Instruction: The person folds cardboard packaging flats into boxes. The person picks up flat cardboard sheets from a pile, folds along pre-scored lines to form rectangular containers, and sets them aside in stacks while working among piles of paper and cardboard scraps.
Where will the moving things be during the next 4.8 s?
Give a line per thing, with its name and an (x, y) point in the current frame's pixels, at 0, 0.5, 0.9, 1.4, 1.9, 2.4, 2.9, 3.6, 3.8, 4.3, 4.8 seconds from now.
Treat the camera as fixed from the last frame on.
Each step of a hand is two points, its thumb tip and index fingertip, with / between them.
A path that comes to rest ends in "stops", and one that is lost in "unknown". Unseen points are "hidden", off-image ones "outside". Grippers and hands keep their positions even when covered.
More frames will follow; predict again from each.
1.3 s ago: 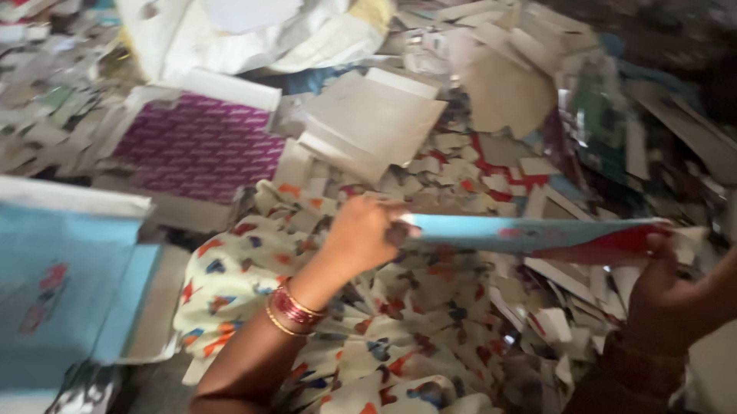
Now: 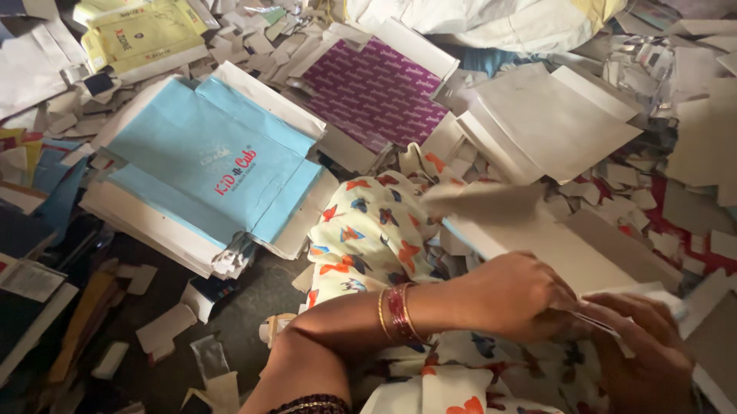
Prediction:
blue and red Kid Cub carton: (564, 255) (629, 166) (520, 235) (529, 245) (512, 241) (521, 243) (540, 241) (504, 210) (525, 210) (695, 145) (628, 149)
left hand: (575, 340)/(572, 326) (687, 315)/(727, 288) (579, 305)/(584, 284) (550, 322)/(558, 302) (570, 325)/(542, 302) (552, 300)/(553, 294) (574, 299)/(576, 282) (524, 266)/(529, 256) (541, 240)/(549, 229) (524, 111)/(529, 110) (510, 145)/(511, 141)
right hand: (592, 325)/(590, 306) (679, 311)/(699, 292) (601, 344)/(615, 329) (576, 345)/(579, 347) (575, 327)/(569, 318) (590, 321)/(593, 315) (593, 327)/(591, 318) (569, 304)/(590, 292) (571, 301)/(602, 287) (601, 298)/(677, 257) (535, 274)/(546, 272)

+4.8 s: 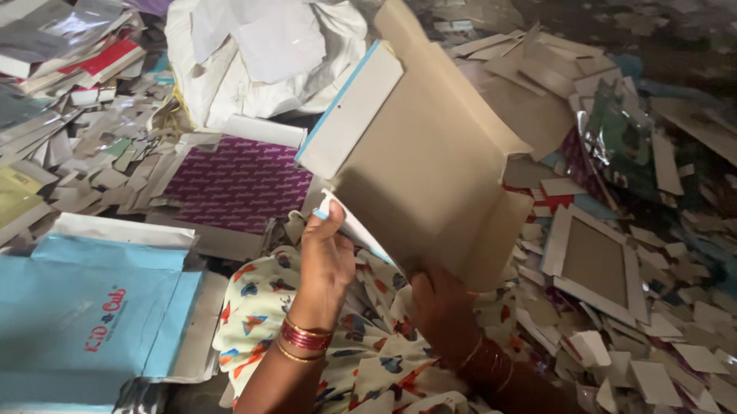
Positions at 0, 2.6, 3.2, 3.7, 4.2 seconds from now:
blue and red Kid Cub carton: (420, 167) (437, 191) (433, 221) stops
left hand: (334, 200)/(339, 194) (412, 272)/(409, 261) (304, 377)/(314, 337) unknown
right hand: (412, 291)/(419, 285) (482, 268)/(482, 252) (471, 282)/(478, 260) (468, 285)/(468, 271) (471, 285)/(468, 270)

